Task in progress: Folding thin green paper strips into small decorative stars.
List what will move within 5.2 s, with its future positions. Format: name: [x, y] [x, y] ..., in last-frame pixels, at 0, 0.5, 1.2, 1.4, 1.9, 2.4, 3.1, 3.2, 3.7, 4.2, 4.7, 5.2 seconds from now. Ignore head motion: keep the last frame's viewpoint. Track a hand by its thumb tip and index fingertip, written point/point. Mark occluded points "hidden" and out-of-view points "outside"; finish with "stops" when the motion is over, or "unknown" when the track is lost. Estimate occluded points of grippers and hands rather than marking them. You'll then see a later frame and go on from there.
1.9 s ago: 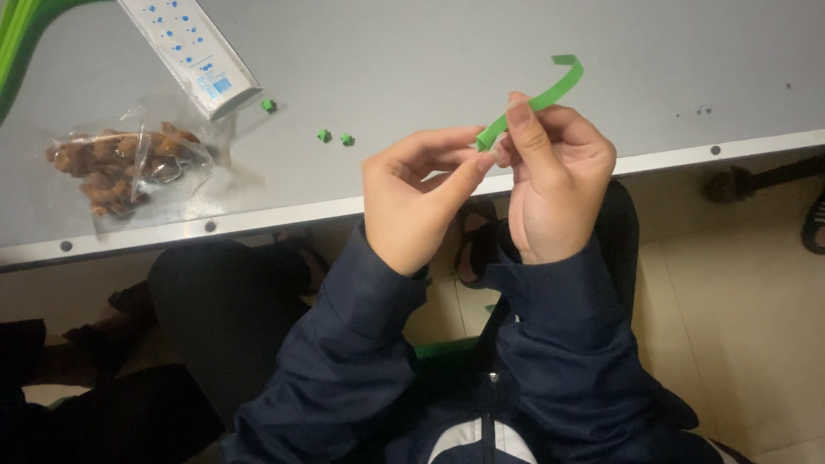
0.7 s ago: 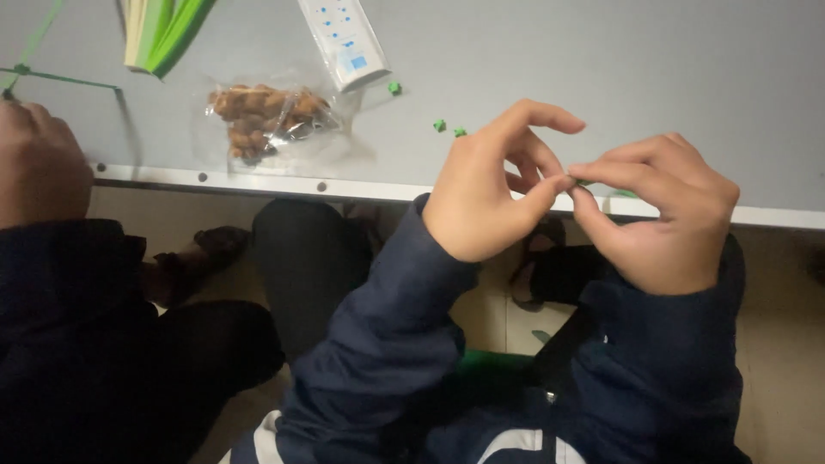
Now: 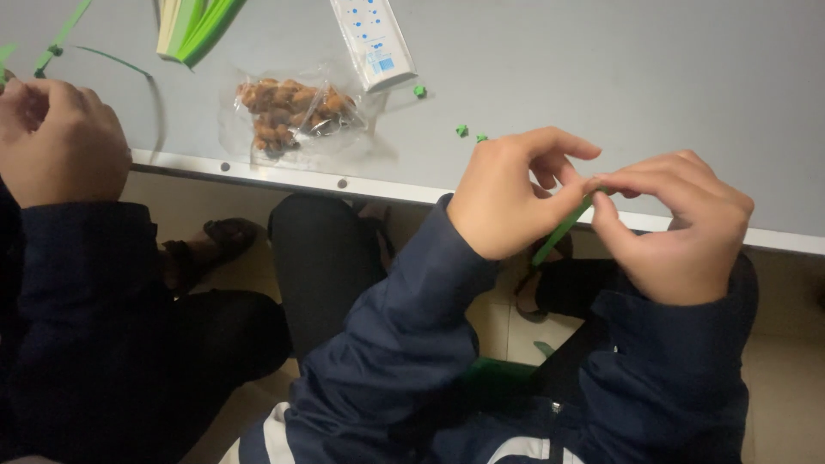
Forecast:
green paper strip: [576, 213] [604, 184] [615, 188] [616, 187] [616, 218] [619, 220] [623, 236] [622, 236] [621, 219] [620, 200] [614, 199] [620, 190]
left hand: [594, 182]/[596, 160] [598, 172]/[588, 181] [603, 174]/[588, 188] [603, 173]/[592, 188] [606, 200]/[597, 211] [604, 201]/[592, 211] [610, 216]/[596, 227] [613, 217]/[595, 228] [616, 203]/[600, 215] [619, 166]/[615, 166] [625, 163]/[619, 177] [608, 159]/[615, 179]
right hand: [604, 185]/[598, 183] [588, 183]/[603, 164] [609, 172]/[615, 171] [612, 174]/[614, 171] [606, 212]/[622, 206] [604, 214]/[623, 203] [611, 224]/[629, 219] [612, 225]/[628, 219] [598, 225]/[632, 210] [624, 184]/[627, 188] [619, 175]/[626, 168] [619, 169]/[624, 169]

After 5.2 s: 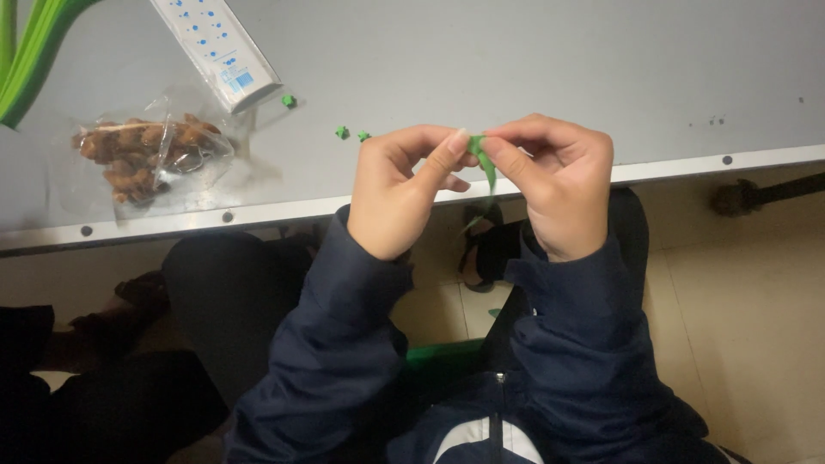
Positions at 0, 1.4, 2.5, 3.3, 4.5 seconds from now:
green paper strip: [486, 162] [481, 175] [485, 170] [481, 170] [507, 117]
left hand: [461, 137]/[479, 153] [471, 139]/[478, 149] [474, 150]/[480, 155] stops
right hand: [482, 141]/[486, 141] [482, 142]/[485, 134] [498, 138]/[501, 134] [493, 135]/[501, 134] [476, 127]/[471, 136]

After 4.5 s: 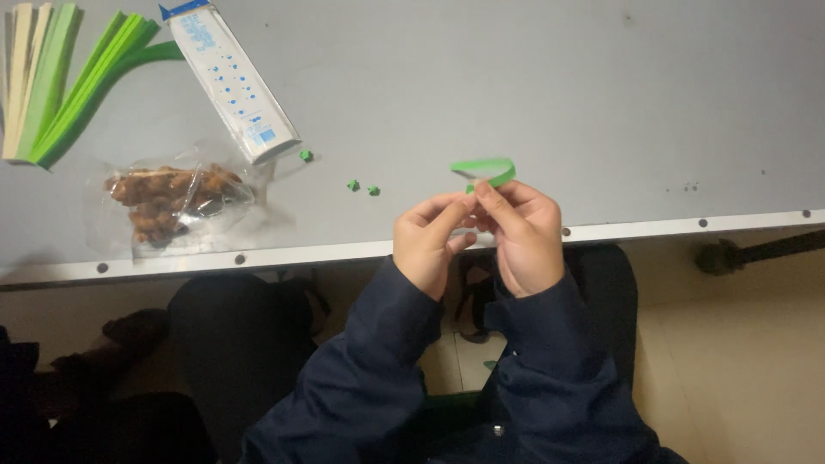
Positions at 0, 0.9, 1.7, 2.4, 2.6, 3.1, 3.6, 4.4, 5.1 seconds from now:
green paper strip: [503, 175] [467, 202] [489, 241] [501, 247] [502, 248] [493, 254] [495, 257] [500, 259] [509, 289]
left hand: [474, 202]/[473, 198] [460, 207]/[461, 199] [444, 193]/[459, 188] [467, 201]/[465, 188] [464, 196]/[466, 191] [464, 187]/[465, 185] [456, 193]/[457, 191] [451, 208]/[462, 192] [472, 199]/[470, 187]
right hand: [476, 183]/[472, 191] [476, 218]/[475, 215] [475, 198]/[466, 196] [475, 197]/[478, 194] [474, 197]/[479, 196] [464, 201]/[467, 198] [462, 204]/[465, 202] [469, 203]/[466, 202] [467, 194]/[477, 189]

